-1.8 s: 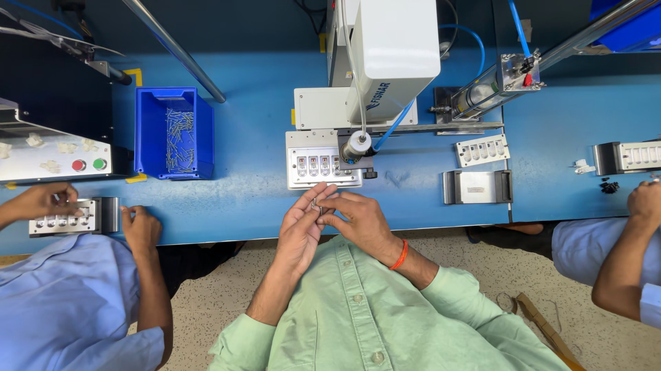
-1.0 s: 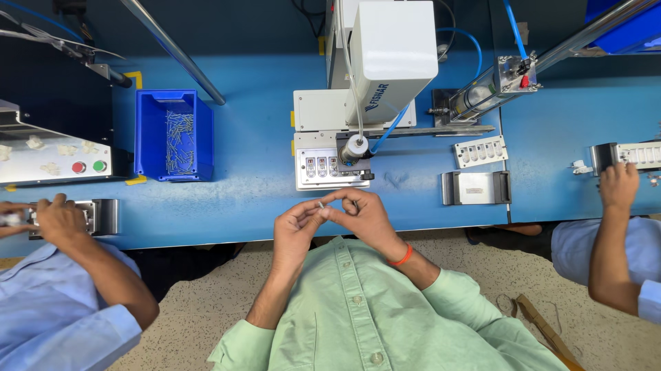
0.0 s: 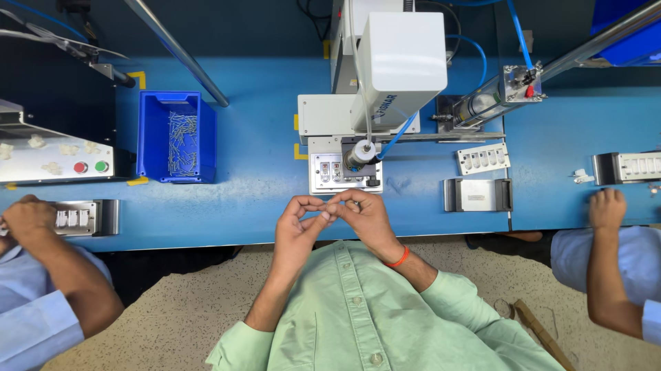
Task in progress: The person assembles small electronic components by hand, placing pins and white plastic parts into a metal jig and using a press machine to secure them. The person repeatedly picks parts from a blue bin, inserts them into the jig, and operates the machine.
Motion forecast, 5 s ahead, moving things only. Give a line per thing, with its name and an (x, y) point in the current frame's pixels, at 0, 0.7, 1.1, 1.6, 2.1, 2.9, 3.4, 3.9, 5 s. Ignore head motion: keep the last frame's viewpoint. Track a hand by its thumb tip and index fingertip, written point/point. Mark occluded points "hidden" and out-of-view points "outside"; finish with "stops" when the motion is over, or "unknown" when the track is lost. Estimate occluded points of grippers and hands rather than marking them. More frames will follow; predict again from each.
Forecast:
bunch of small metal pins: (336, 207) (351, 190) (309, 214) (321, 213) (280, 237) (309, 217) (313, 213) (303, 212) (316, 209)
left hand: (326, 212)/(322, 202) (204, 153)/(197, 147) (305, 185)/(332, 174) (308, 197)/(319, 201) (274, 223)/(281, 225) (298, 207)/(313, 207) (305, 198)/(320, 201) (301, 201)/(312, 199) (317, 214)/(323, 205)
right hand: (331, 208)/(329, 205) (354, 182)/(351, 188) (304, 218)/(309, 213) (339, 197)/(339, 190) (383, 166)/(386, 161) (355, 200)/(360, 189) (317, 220)/(316, 208) (383, 178)/(385, 169) (319, 218)/(311, 206)

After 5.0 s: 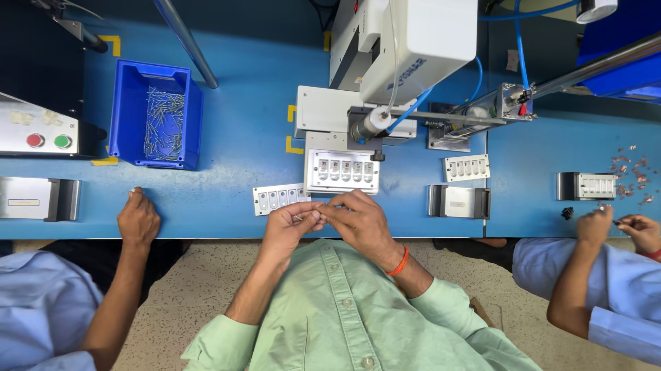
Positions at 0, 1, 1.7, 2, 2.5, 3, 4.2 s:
bunch of small metal pins: (319, 210) (322, 212) (280, 210) (304, 202) (321, 176) (319, 171) (315, 175)
left hand: (317, 214)/(324, 206) (317, 210)/(323, 206) (299, 201)/(301, 193) (317, 200)/(318, 190) (280, 205)/(284, 194) (283, 196)/(283, 187) (258, 193)/(259, 187)
right hand: (325, 220)/(319, 207) (331, 218)/(328, 210) (326, 183)/(324, 171) (322, 205)/(321, 196) (319, 175)/(319, 169) (320, 173)/(319, 169) (312, 173)/(312, 168)

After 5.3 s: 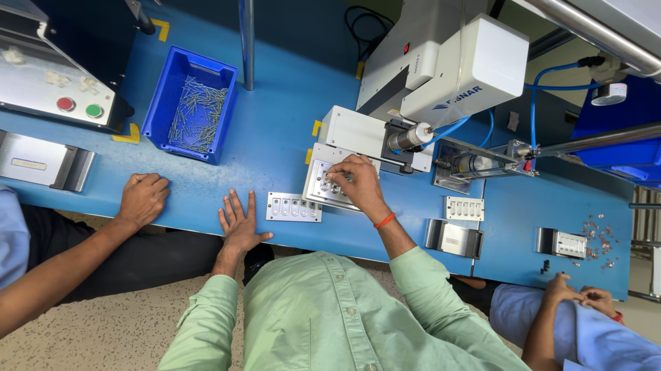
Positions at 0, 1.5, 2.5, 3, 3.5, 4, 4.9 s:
metal five-slot jig plate: (340, 184) (332, 188) (56, 153) stops
metal five-slot jig plate: (294, 207) (294, 207) (270, 216) (238, 218) (299, 201) (440, 193) (443, 196)
left hand: (272, 236)/(249, 192) (281, 240)/(257, 194) (254, 246)/(223, 206) (231, 249)/(192, 204) (284, 226)/(266, 179) (280, 228)/(258, 180) (222, 129)/(216, 114)
right hand: (328, 178)/(329, 173) (340, 209)/(341, 167) (267, 248)/(251, 221) (321, 202)/(318, 182) (320, 216)/(306, 197) (443, 200)/(433, 176) (357, 252)/(377, 208)

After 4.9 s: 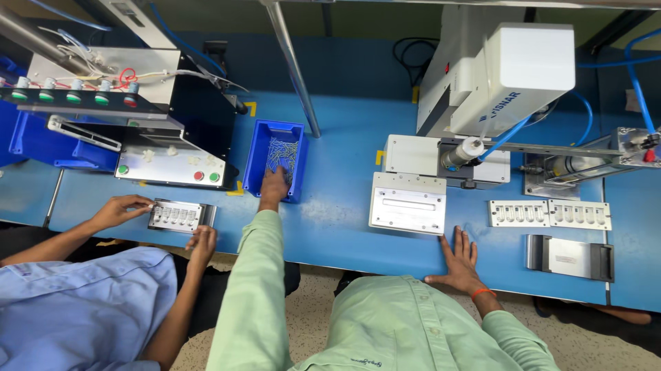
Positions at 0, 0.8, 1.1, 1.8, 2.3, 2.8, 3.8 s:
bunch of small metal pins: hidden (276, 173) (279, 176) (281, 177) (280, 177) (280, 175) (296, 185)
left hand: (287, 179)/(283, 168) (272, 163)/(279, 160) (272, 165)/(280, 161) (274, 166)/(281, 161) (276, 166)/(281, 162) (275, 167)/(282, 162) (290, 179)/(296, 173)

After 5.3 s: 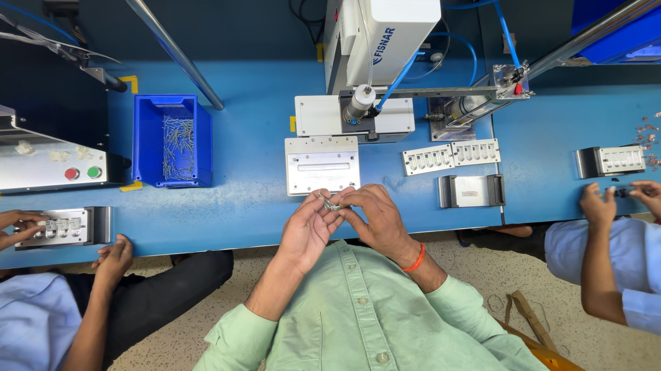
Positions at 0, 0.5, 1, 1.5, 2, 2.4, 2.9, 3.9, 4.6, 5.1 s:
bunch of small metal pins: (328, 204) (332, 206) (327, 206) (247, 184) (192, 170) (283, 191) (328, 203) (323, 213) (333, 209) (322, 214)
left hand: (319, 197)/(325, 196) (322, 202)/(332, 193) (329, 204)/(337, 198) (219, 172)/(218, 166) (183, 155)/(190, 150) (283, 186)/(291, 180) (327, 197)/(339, 193) (316, 193)/(329, 198) (330, 199)/(344, 191) (319, 203)/(328, 194)
right hand: (341, 212)/(346, 202) (341, 207)/(344, 198) (338, 206)/(338, 199) (360, 200)/(361, 193) (359, 200)/(345, 188) (346, 197)/(342, 201) (336, 207)/(335, 208) (350, 208)/(355, 202) (339, 213)/(339, 198) (371, 188)/(364, 188)

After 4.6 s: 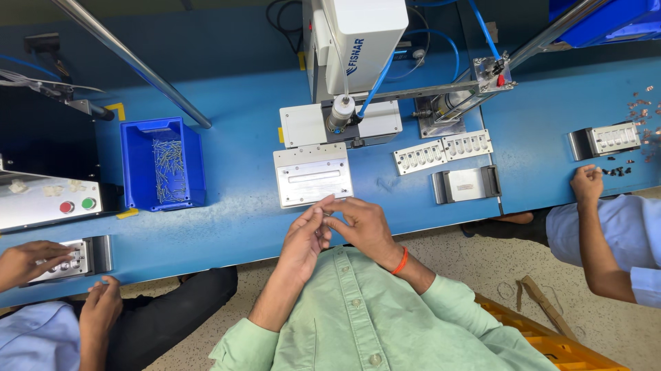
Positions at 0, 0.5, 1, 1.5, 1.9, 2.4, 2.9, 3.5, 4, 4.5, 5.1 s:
metal five-slot jig plate: (56, 262) (56, 262) (56, 262) (56, 262) (56, 262) (56, 262) (56, 262) (56, 262) (242, 223) (322, 199) (399, 171)
bunch of small metal pins: (322, 217) (312, 224) (323, 217) (330, 210) (346, 200) (322, 204) (312, 211) hidden hidden hidden hidden
left hand: (319, 208)/(333, 198) (309, 213)/(318, 203) (320, 211)/(333, 195) (327, 213)/(333, 201) (311, 202)/(325, 195) (307, 193)/(323, 182) (298, 195)/(313, 193) (274, 271)/(277, 290) (282, 323)/(285, 342) (274, 302)/(283, 318) (268, 246)/(263, 266)
right hand: (329, 222)/(327, 207) (358, 194)/(351, 194) (327, 229)/(328, 212) (336, 213)/(336, 203) (353, 189)/(348, 198) (340, 200)/(332, 202) (330, 216)/(326, 198) (342, 238)/(341, 227) (273, 241)/(260, 212) (336, 200)/(320, 185) (396, 175)/(384, 156)

